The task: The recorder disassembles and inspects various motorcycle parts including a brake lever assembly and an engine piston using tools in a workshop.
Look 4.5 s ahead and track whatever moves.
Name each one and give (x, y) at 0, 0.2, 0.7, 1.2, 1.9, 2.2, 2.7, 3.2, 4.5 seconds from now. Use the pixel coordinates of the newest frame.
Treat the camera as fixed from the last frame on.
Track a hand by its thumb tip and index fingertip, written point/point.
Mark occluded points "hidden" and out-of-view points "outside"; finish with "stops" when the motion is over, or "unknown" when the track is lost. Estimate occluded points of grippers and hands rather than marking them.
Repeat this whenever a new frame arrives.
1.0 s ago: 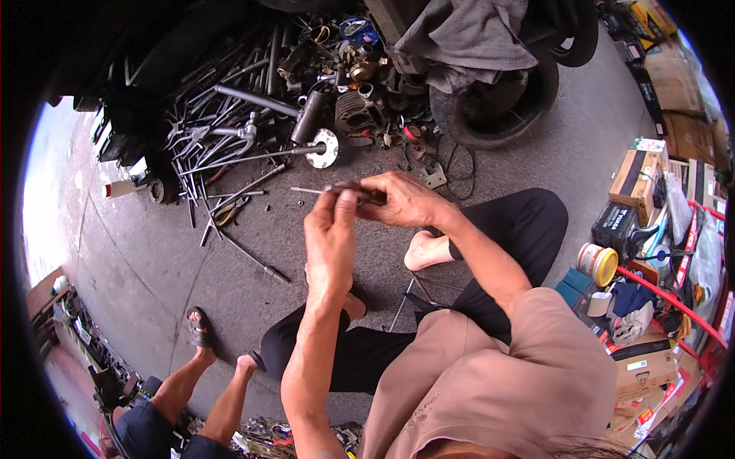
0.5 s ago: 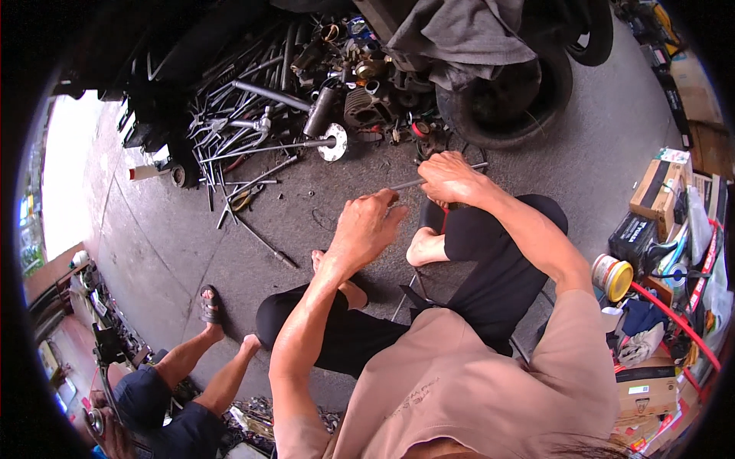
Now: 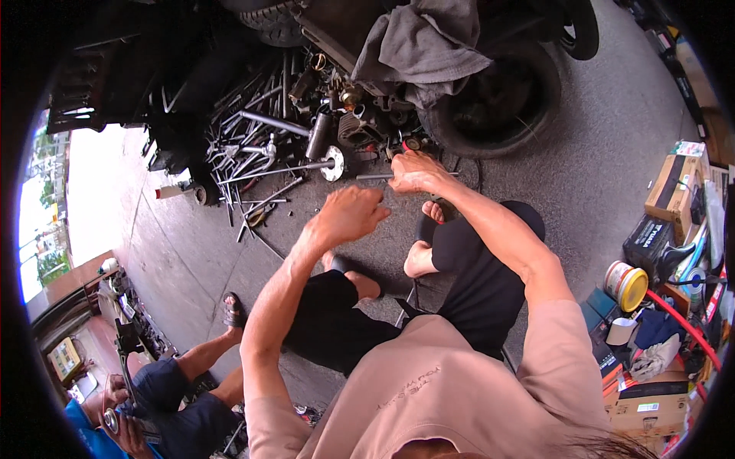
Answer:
long thin metal file: (407, 176) (394, 177) (378, 154) (391, 149) (340, 222) (343, 207) (330, 214) (318, 221) (318, 221)
engine piston: hidden hidden hidden (312, 64) (343, 206) (322, 242) (300, 245) (296, 240) (281, 235)
small metal sleeve: (359, 110) (359, 110) (359, 110) (359, 110) (359, 110) (359, 110) (359, 110) (353, 129) (366, 197)
left hand: (383, 207)/(372, 200) (360, 157)/(355, 154) (324, 93)/(322, 96) (319, 63)/(310, 65) (320, 209)/(339, 208) (322, 238)/(322, 223) (313, 256)/(286, 231) (310, 253)/(282, 227) (251, 239)/(284, 220)
right hand: (397, 181)/(405, 176) (397, 184)/(405, 177) (406, 190)/(418, 186) (413, 192)/(421, 190) (399, 173)/(398, 180) (396, 176)/(400, 175) (377, 179)/(383, 169) (358, 134)/(369, 124) (367, 200)/(377, 178)

